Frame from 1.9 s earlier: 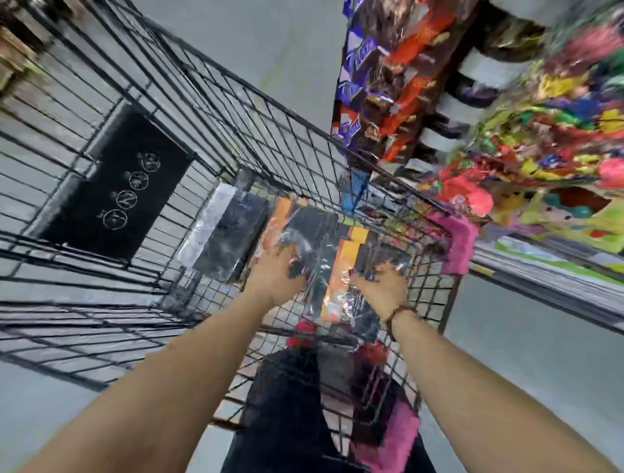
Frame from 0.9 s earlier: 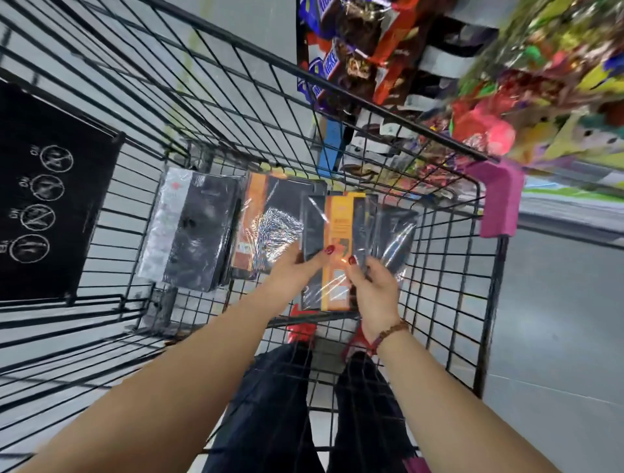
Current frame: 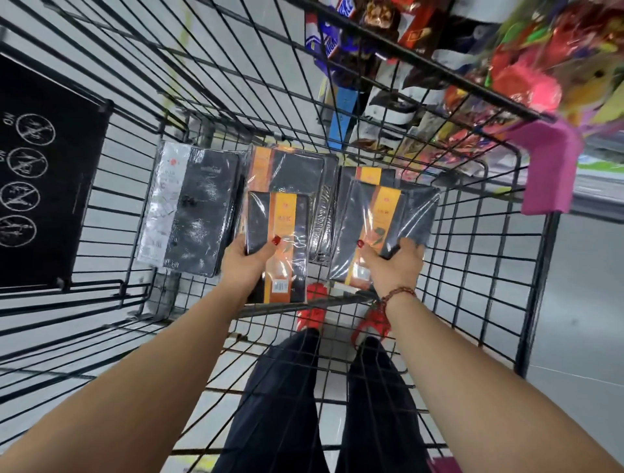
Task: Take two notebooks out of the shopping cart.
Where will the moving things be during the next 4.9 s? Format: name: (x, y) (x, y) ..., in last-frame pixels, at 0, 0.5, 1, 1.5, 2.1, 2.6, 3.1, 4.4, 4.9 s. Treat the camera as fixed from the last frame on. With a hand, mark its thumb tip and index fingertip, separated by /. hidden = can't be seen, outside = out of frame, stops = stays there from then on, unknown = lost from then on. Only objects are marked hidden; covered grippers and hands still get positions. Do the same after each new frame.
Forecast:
small black notebook with orange band: (277, 248) (278, 234) (435, 198) hidden outside hidden outside outside outside
small black notebook with orange band: (376, 235) (403, 248) outside hidden hidden hidden outside outside outside
left hand: (282, 240)/(273, 238) (285, 228)/(251, 206) (433, 155)/(395, 80) unknown
right hand: (362, 242)/(388, 243) (424, 244)/(431, 252) outside unknown

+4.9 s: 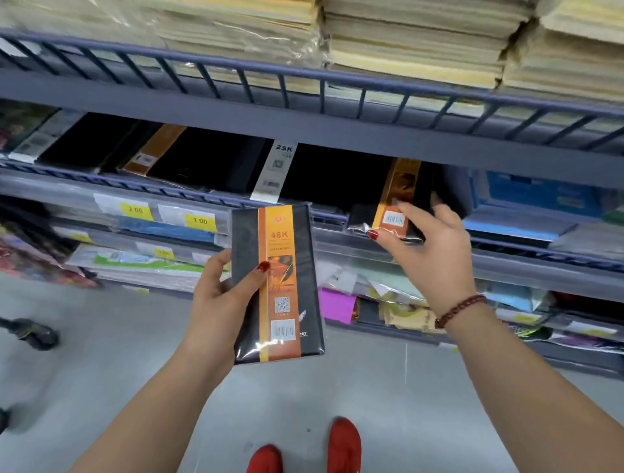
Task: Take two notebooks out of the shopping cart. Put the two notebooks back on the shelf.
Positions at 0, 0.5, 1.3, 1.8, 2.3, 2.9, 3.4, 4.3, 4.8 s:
small black notebook with orange band: (277, 283) (278, 271) (333, 232) (384, 188) (389, 188) (389, 189) (389, 189) hidden hidden
small black notebook with orange band: (393, 198) (384, 186) (391, 190) hidden hidden hidden hidden hidden hidden
left hand: (266, 266)/(254, 248) (268, 255)/(262, 237) (324, 215)/(316, 198) (363, 234)/(350, 188) (363, 210)/(355, 179) (309, 230)/(299, 204) outside unknown
right hand: (377, 233)/(395, 205) (372, 207)/(391, 183) (368, 263)/(373, 233) (403, 216)/(418, 187) (397, 217)/(405, 190) (389, 237)/(393, 201) outside unknown

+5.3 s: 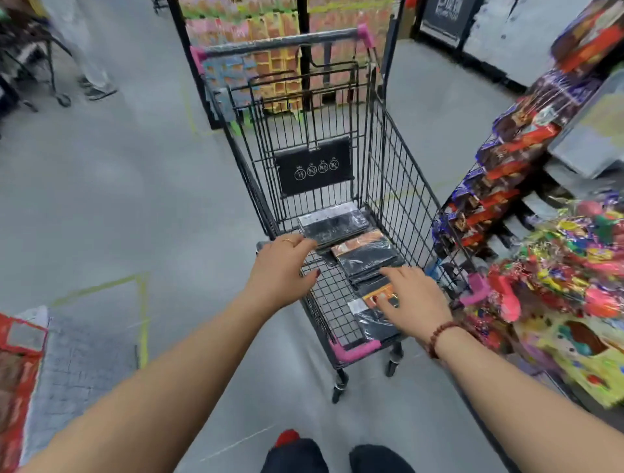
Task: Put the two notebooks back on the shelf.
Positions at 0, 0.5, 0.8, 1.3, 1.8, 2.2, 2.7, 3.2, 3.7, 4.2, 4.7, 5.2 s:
small black notebook with orange band: (378, 294) (378, 294) (378, 294) (378, 294) (392, 296) (387, 274) (363, 263) (353, 263) (354, 262) (357, 252) (369, 225) (396, 282)
black notebook with white 25K band: (375, 320) (375, 320) (375, 320) (375, 320) (375, 320) (375, 320) (393, 311) (390, 312) (388, 304) (388, 301) (396, 272) (433, 393)
left hand: (317, 269)/(315, 242) (353, 236)/(356, 219) (370, 242)/(377, 231) (378, 256)/(388, 249) (372, 268)/(380, 265) (389, 261)/(385, 266) (366, 250)/(368, 252) (357, 250)/(360, 249) (356, 250)/(360, 251) (361, 237)/(363, 239) (370, 208)/(374, 212) (403, 260)/(402, 271)
right hand: (376, 293)/(380, 267) (395, 259)/(407, 245) (403, 263)/(416, 260) (393, 287)/(405, 301) (385, 293)/(388, 304) (383, 276)/(380, 278) (400, 307)/(413, 313) (398, 302)/(413, 319) (403, 301)/(410, 307) (389, 296)/(405, 306) (407, 282)/(418, 273) (453, 430)/(433, 428)

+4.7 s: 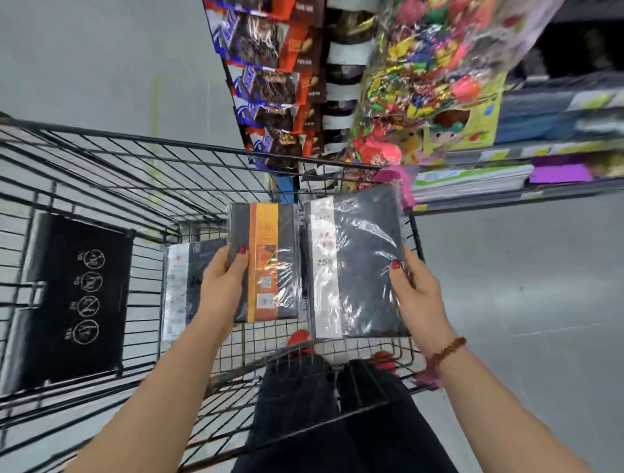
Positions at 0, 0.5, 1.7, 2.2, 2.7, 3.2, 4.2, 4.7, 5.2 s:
small black notebook with orange band: (264, 261) (423, 295) outside outside outside outside outside outside outside
black notebook with white 25K band: (357, 263) (585, 328) outside outside outside outside outside outside outside
left hand: (243, 252)/(252, 248) (409, 276)/(415, 282) outside outside outside outside outside outside outside
right hand: (390, 264)/(387, 245) outside/(612, 345) outside outside outside outside outside outside outside

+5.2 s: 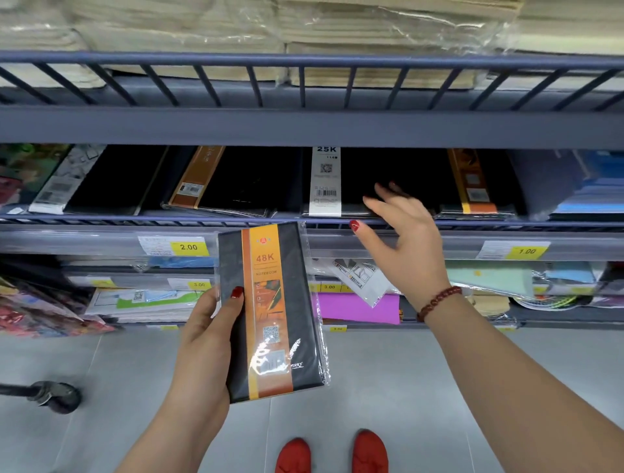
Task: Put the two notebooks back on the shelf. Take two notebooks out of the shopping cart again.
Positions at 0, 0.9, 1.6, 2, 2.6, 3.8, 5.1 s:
small black notebook with orange band: (271, 310) (488, 209) (476, 185) (476, 185) (476, 185) hidden hidden
left hand: (244, 292)/(252, 284) (461, 262)/(444, 213) (446, 213)/(433, 182) (450, 224)/(435, 192) (196, 386)/(164, 311) unknown
right hand: (357, 220)/(363, 197) (495, 239)/(530, 196) (484, 216)/(492, 187) (489, 226)/(494, 192) (361, 300)/(342, 207) unknown

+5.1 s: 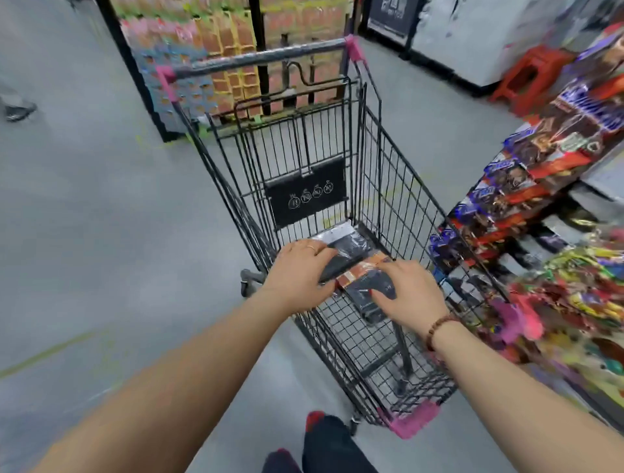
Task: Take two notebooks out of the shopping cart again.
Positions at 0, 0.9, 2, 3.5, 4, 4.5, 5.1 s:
black notebook with orange-brown edge band: (366, 283) (366, 283) (382, 290) (338, 251) (342, 241) (387, 235) (489, 455)
black notebook with orange-brown edge band: hidden hidden (365, 268) (381, 295) (391, 289) (452, 304) outside
left hand: (335, 279)/(334, 249) (351, 248)/(356, 240) (348, 264)/(355, 259) (335, 233)/(331, 240) (341, 221)/(333, 229) (385, 210)/(380, 215) (498, 408)/(475, 415)
right hand: (370, 289)/(373, 266) (377, 266)/(388, 264) (385, 301)/(389, 305) (376, 297)/(388, 304) (404, 301)/(405, 298) (466, 337)/(475, 331) outside

